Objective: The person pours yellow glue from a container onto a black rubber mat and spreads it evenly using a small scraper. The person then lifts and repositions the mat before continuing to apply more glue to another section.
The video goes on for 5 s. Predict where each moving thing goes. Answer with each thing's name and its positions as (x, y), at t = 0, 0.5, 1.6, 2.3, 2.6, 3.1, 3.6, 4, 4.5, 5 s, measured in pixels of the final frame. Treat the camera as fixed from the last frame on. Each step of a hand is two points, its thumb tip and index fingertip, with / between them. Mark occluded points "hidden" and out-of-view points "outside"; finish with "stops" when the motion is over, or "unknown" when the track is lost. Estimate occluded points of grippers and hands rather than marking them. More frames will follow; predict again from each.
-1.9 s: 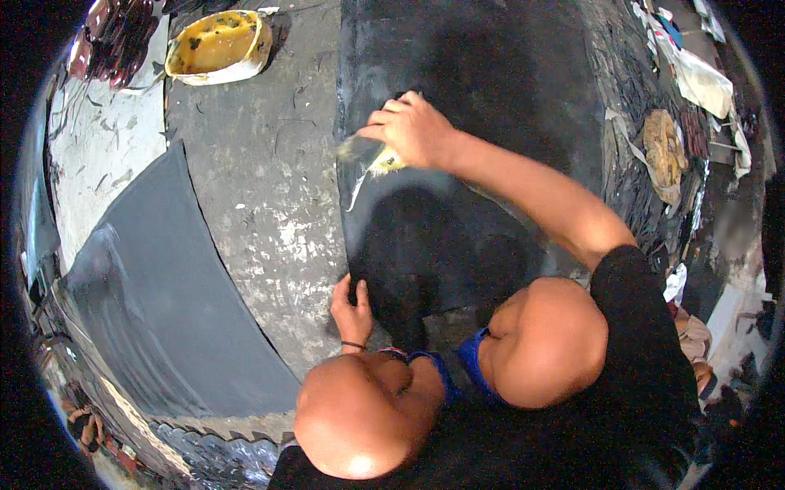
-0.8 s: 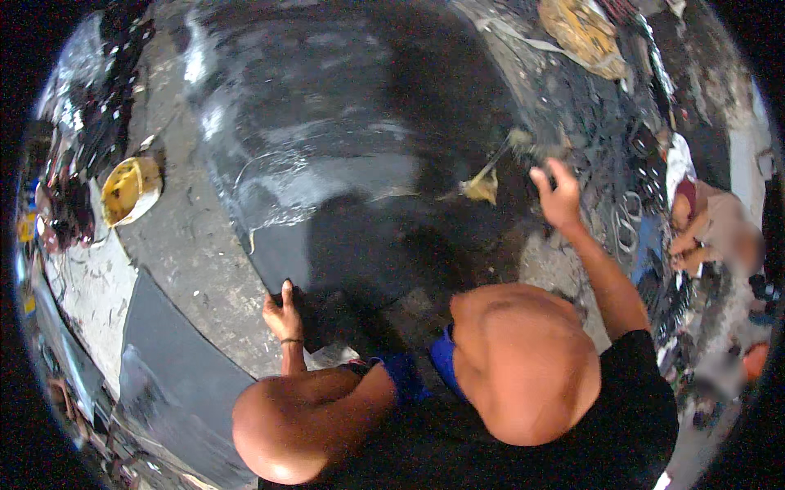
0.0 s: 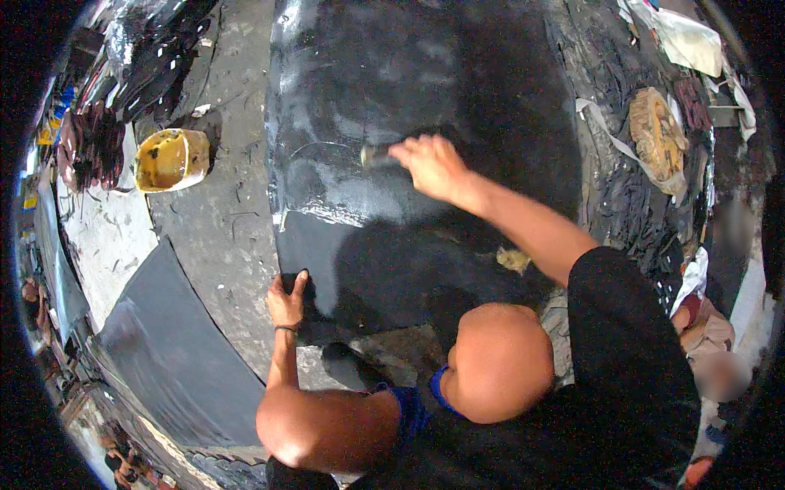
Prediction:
small flat scraper: (383, 154) (576, 201) (321, 182) (289, 264) (304, 243) (331, 325) (368, 193) (339, 223) (364, 335) (397, 174)
left hand: (306, 271)/(292, 278) (302, 268)/(295, 272) (313, 311)/(314, 304) (322, 329)/(327, 327) (321, 334)/(325, 342) (280, 348)/(282, 344) (307, 351)/(302, 349) (309, 352)/(305, 350) (306, 347)/(299, 343) (299, 339)/(291, 334)
right hand: (413, 165)/(399, 155) (577, 201)/(585, 186) (328, 198)/(331, 182) (315, 270)/(301, 263) (331, 247)/(314, 235) (347, 333)/(333, 321) (365, 200)/(372, 194) (359, 228)/(348, 217) (377, 339)/(364, 331) (407, 177)/(410, 162)

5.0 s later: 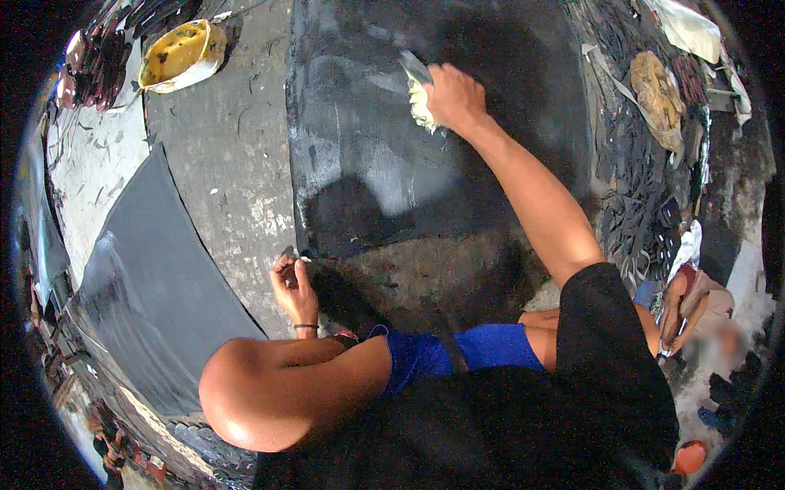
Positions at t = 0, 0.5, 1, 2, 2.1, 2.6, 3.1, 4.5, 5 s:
small flat scraper: (420, 78) (412, 228) (482, 94) (563, 127) (561, 106) (488, 178) (578, 150) (436, 61) (352, 71)
left hand: (298, 263)/(288, 258) (291, 249)/(277, 245) (293, 254)/(278, 252) (286, 252)/(276, 250) (280, 252)/(273, 251) (279, 249)/(269, 252) (279, 250)/(270, 251) (297, 246)/(295, 244) (304, 255)/(303, 258)
right hand: (430, 81)/(433, 70) (437, 230)/(419, 219) (482, 90)/(484, 96) (572, 118)/(560, 126) (564, 100)/(557, 107) (513, 186)/(501, 176) (583, 157)/(572, 163) (436, 56)/(437, 60) (371, 76)/(360, 64)

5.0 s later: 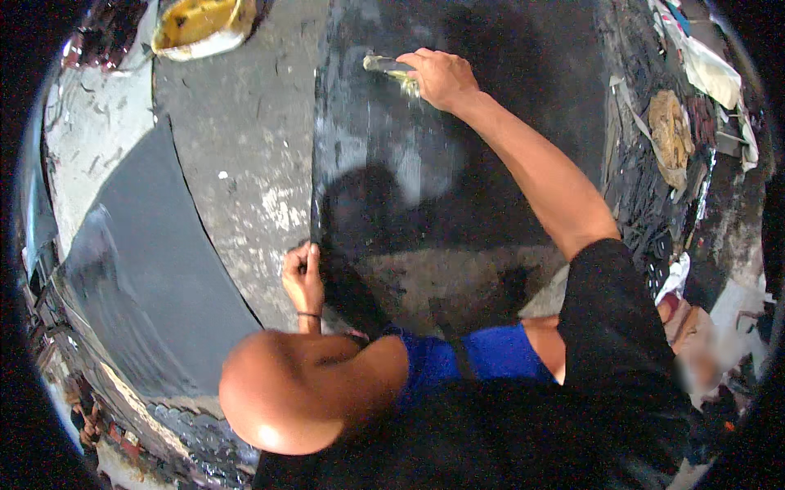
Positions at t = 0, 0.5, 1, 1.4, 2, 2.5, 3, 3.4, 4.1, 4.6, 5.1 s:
small flat scraper: (391, 65) (373, 246) (381, 103) (343, 150) (453, 154) (453, 63) (436, 243) (431, 73) (422, 140) (522, 42) hidden
yellow-stained plastic glue container: (204, 26) (204, 26) (204, 26) (204, 26) (204, 26) (204, 26) (204, 26) (204, 26) (220, 21) (234, 45) hidden
left hand: (313, 248)/(312, 251) (315, 248)/(313, 240) (312, 242)/(311, 236) (316, 247)/(313, 240) (306, 248)/(306, 236) (310, 242)/(309, 233) (305, 248)/(302, 239) (306, 249)/(305, 240) (203, 25)/(212, 36) (199, 92)/(215, 79) unknown
right hand: (411, 74)/(401, 60) (393, 255)/(382, 241) (382, 102)/(387, 102) (370, 162)/(358, 150) (462, 152)/(453, 155) (470, 72)/(470, 61) (458, 253)/(447, 238) (434, 69)/(440, 71) (436, 154)/(430, 141) (538, 77)/(530, 52) unknown

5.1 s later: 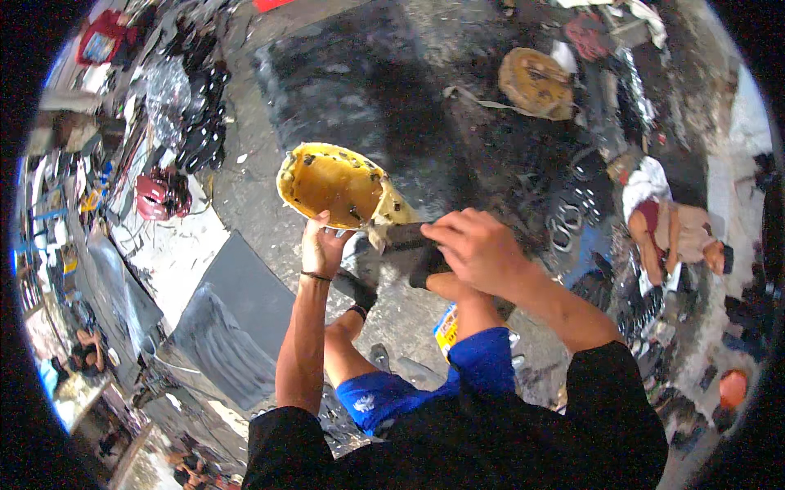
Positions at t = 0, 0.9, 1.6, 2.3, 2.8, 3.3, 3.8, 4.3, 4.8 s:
small flat scraper: (402, 236) (652, 392) (644, 431) (546, 440) (609, 432) (624, 374) (624, 362) (623, 369) (621, 369)
yellow-stained plastic glue container: (334, 187) (642, 267) (642, 383) (647, 375) (655, 372) (640, 357) (621, 353) hidden hidden
left hand: (325, 214)/(326, 197) (635, 253)/(624, 246) (649, 371)/(637, 370) (652, 368)/(644, 366) (656, 369)/(651, 366) (634, 365)/(634, 360) (620, 355)/(616, 348) (613, 350)/(612, 344) (597, 373)/(593, 369)
right hand: (448, 248)/(431, 229) (633, 414)/(649, 398) (627, 445)/(634, 445) (547, 446)/(540, 442) (609, 438)/(603, 436) (624, 379)/(620, 378) (624, 366)/(623, 366) (623, 375)/(623, 372) (622, 373)/(619, 370)

